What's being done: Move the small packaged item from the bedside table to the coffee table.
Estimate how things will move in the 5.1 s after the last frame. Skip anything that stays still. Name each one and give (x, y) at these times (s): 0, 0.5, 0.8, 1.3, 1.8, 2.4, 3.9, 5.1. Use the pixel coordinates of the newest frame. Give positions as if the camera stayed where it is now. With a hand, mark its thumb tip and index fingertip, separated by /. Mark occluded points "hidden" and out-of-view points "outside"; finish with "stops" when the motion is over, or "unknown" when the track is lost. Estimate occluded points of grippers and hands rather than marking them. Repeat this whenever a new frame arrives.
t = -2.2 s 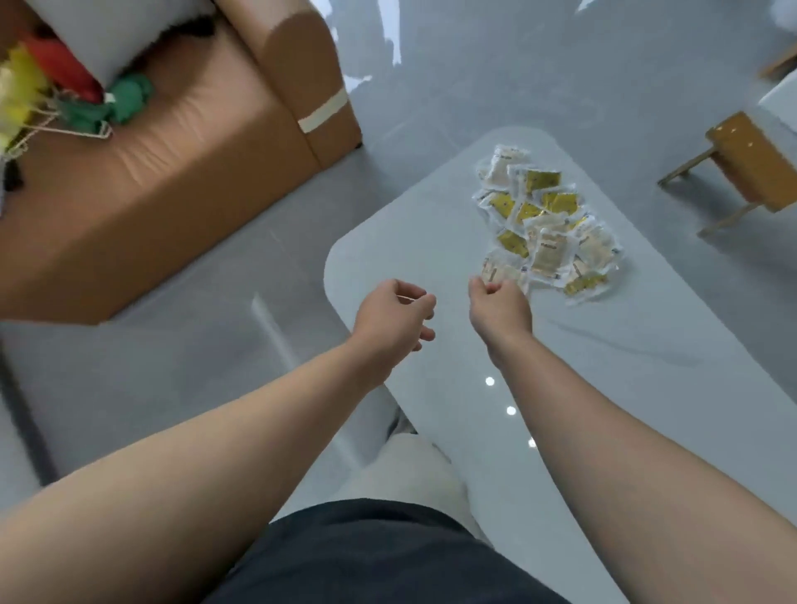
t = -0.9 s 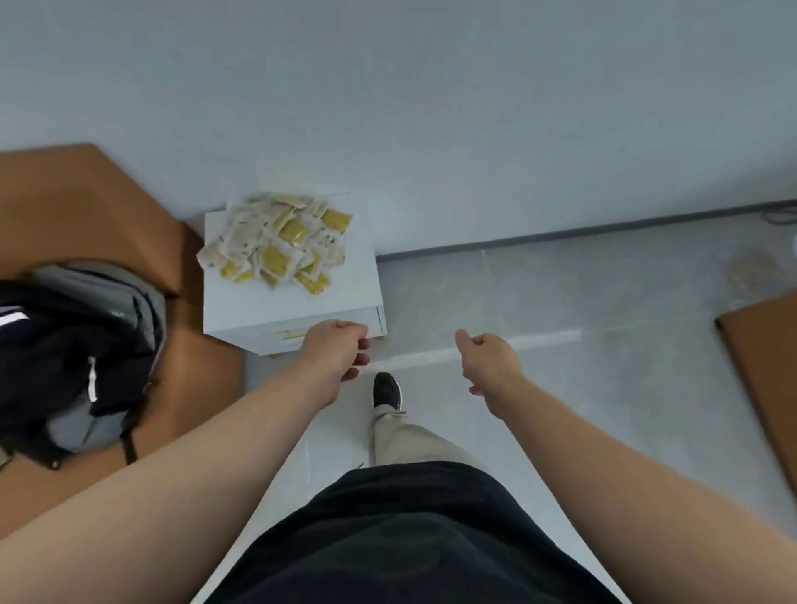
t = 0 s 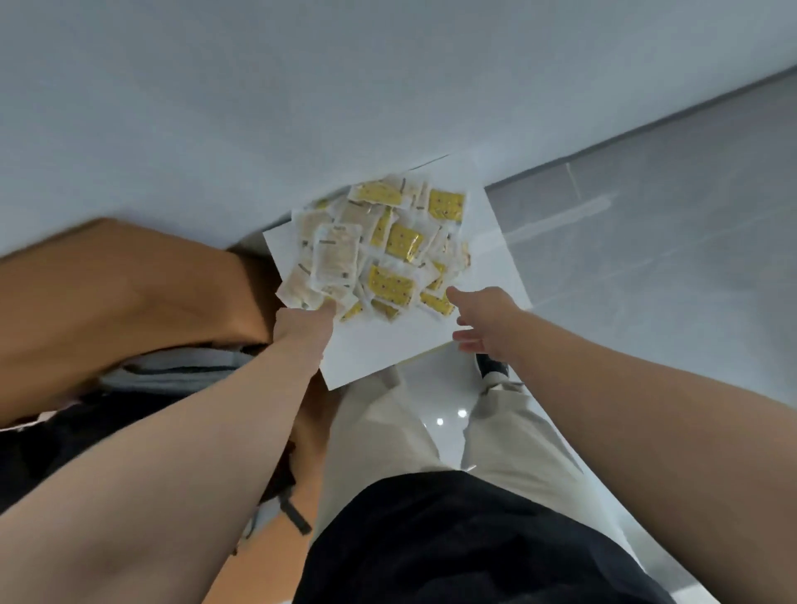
bunch of beige-backed sachets: (335, 255) (335, 255) (336, 244) (323, 247) (320, 242) (321, 239) (321, 207) outside
bunch of yellow and clear sachets: (390, 285) (390, 285) (386, 283) (379, 280) (382, 281) (388, 275) (440, 282) outside
left hand: (333, 295)/(316, 318) (346, 250)/(281, 244) (351, 247)/(288, 250) (342, 244)/(308, 256) (340, 240)/(310, 257) (340, 237)/(319, 251) (338, 200)/(319, 206) outside
right hand: (447, 288)/(457, 307) (386, 260)/(417, 281) unknown

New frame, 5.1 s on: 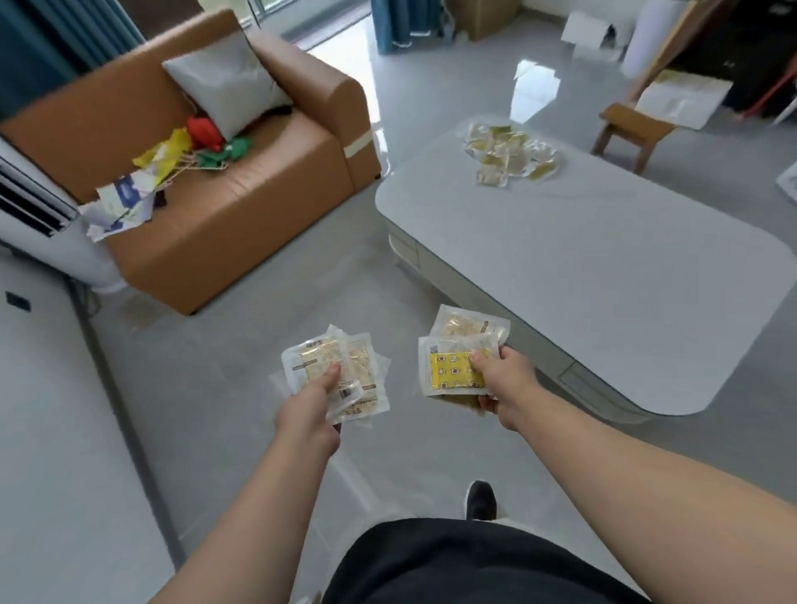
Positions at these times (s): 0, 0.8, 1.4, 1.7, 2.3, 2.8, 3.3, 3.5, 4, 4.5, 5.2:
bunch of beige-backed sachets: (334, 371) (479, 165) (533, 120) (536, 142) (535, 165) (538, 154) (533, 153) (533, 153) (533, 153) hidden hidden
bunch of yellow and clear sachets: (458, 359) (560, 194) (594, 136) (575, 149) (562, 176) (567, 166) (572, 170) (572, 170) (572, 170) hidden hidden
left hand: (348, 363)/(336, 366) (499, 142)/(464, 175) (549, 112)/(534, 124) (552, 128)/(528, 149) (543, 163)/(530, 167) (544, 153)/(523, 151) (544, 94)/(535, 102) (541, 72)/(533, 82) (473, 112)/(468, 123) (343, 308)/(349, 318) outside
right hand: (473, 355)/(472, 348) (573, 189)/(573, 187) (606, 126)/(605, 128) (586, 141)/(587, 141) (568, 166)/(575, 169) (577, 156)/(594, 162) (583, 95)/(585, 105) (583, 77)/(586, 86) (496, 93)/(506, 121) (344, 254)/(374, 269) outside

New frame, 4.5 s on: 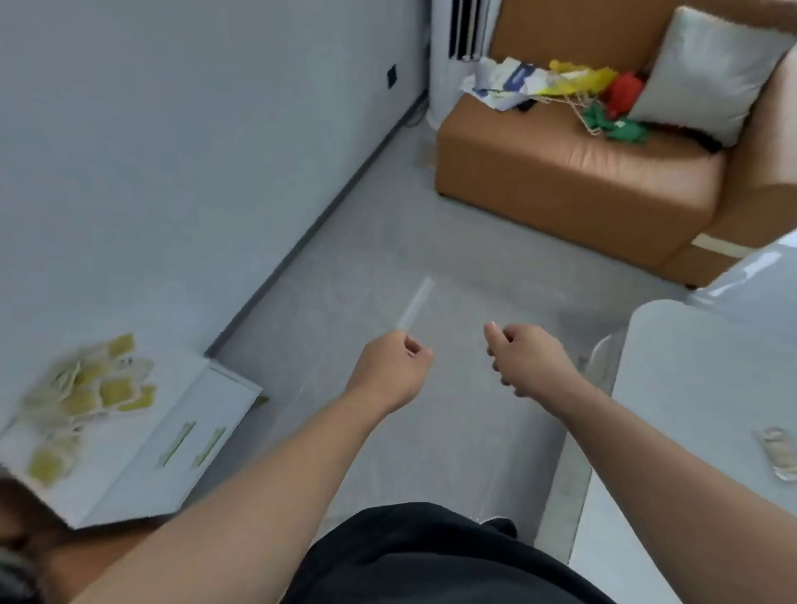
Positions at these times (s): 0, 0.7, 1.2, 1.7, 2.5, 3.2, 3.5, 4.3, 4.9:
handful of yellow patterned sachets: hidden (40, 440) (40, 440) (47, 437) (49, 428) (50, 427) (31, 423) outside outside
stack of yellow and white sachets: hidden (115, 399) (115, 399) (113, 399) (108, 400) (108, 398) (102, 392) outside outside
left hand: (427, 349)/(421, 359) (50, 423)/(49, 435) (10, 436)/outside (76, 438)/(20, 446) (71, 430)/(36, 426) (28, 452)/(29, 428) (3, 452)/(9, 432) outside outside
right hand: (488, 321)/(493, 359) (92, 365)/(117, 385) (74, 377)/(91, 383) (96, 384)/(138, 365) (97, 390)/(116, 385) (103, 383)/(111, 377) (104, 377)/(112, 372) outside outside

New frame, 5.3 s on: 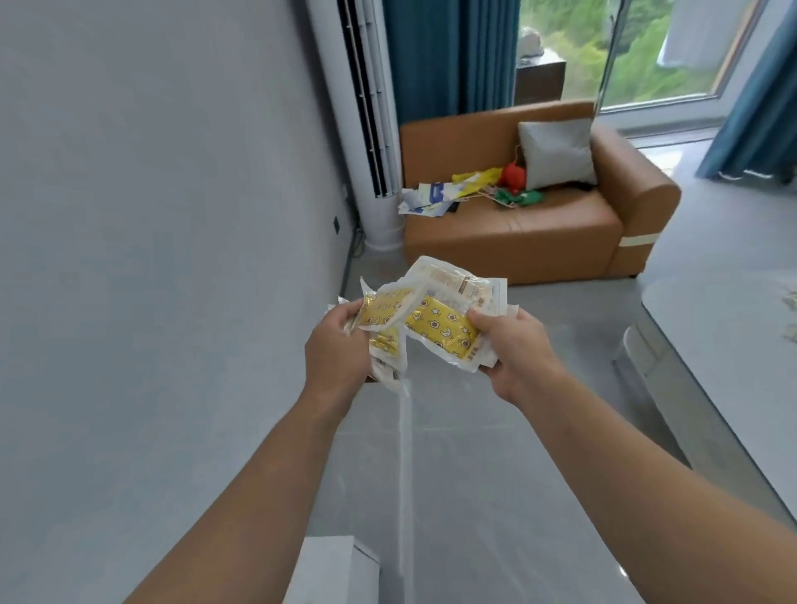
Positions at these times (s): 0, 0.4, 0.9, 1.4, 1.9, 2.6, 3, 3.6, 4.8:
handful of yellow patterned sachets: (385, 324) (618, 310) (777, 282) outside outside outside outside outside hidden
stack of yellow and white sachets: (451, 316) (744, 302) outside outside outside outside outside outside hidden
left hand: (367, 320)/(369, 299) (616, 301)/(626, 283) (766, 267)/(782, 260) outside outside outside outside outside (347, 584)/(346, 585)
right hand: (466, 318)/(471, 305) (719, 322)/(725, 313) outside outside outside outside outside outside (365, 499)/(383, 503)

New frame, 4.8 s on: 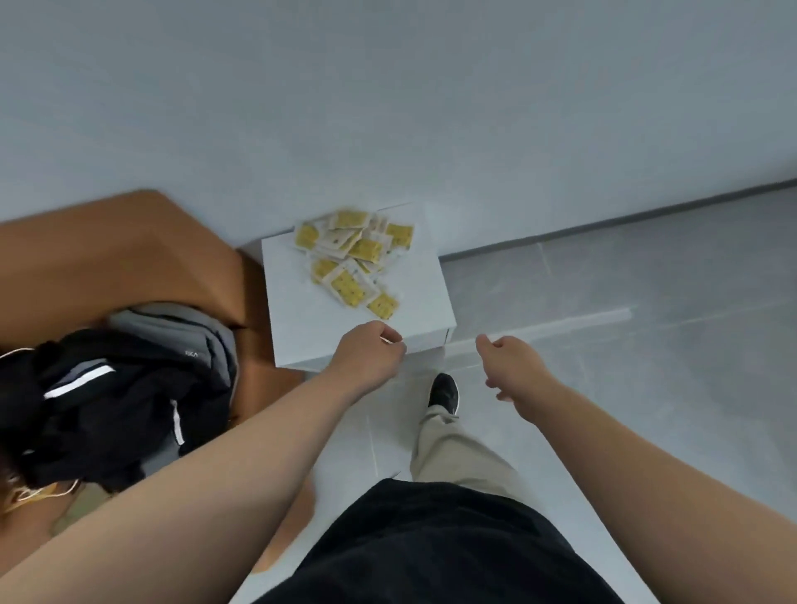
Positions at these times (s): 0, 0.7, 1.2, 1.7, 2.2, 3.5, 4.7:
large bunch of yellow sachets: (346, 247) (346, 247) (345, 246) (346, 246) (343, 246) (339, 231) (392, 116)
left hand: (402, 346)/(401, 344) (307, 243)/(299, 257) (327, 235)/(318, 246) (329, 234)/(311, 245) (322, 239)/(314, 242) (301, 229)/(299, 232) (359, 155)/(354, 165)
right hand: (482, 337)/(484, 360) (373, 281)/(381, 295) (371, 262)/(373, 285) (365, 237)/(373, 257) (360, 243)/(372, 256) (370, 239)/(383, 244) (400, 43)/(428, 42)

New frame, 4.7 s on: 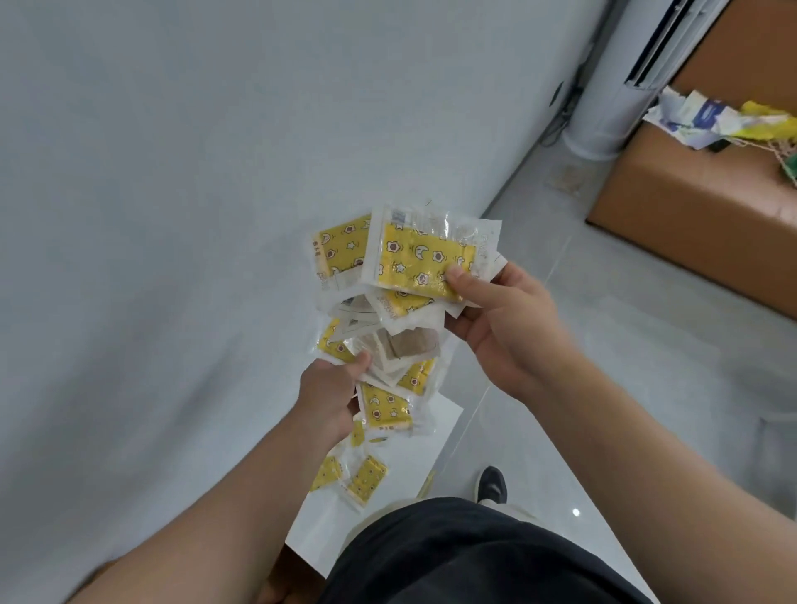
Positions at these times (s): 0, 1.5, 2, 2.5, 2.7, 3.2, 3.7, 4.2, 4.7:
large bunch of yellow sachets: (396, 311) outside outside outside outside outside outside outside outside
left hand: (372, 354)/(357, 362) outside outside outside outside outside outside outside outside
right hand: (445, 279)/(443, 262) outside outside outside outside outside outside outside outside

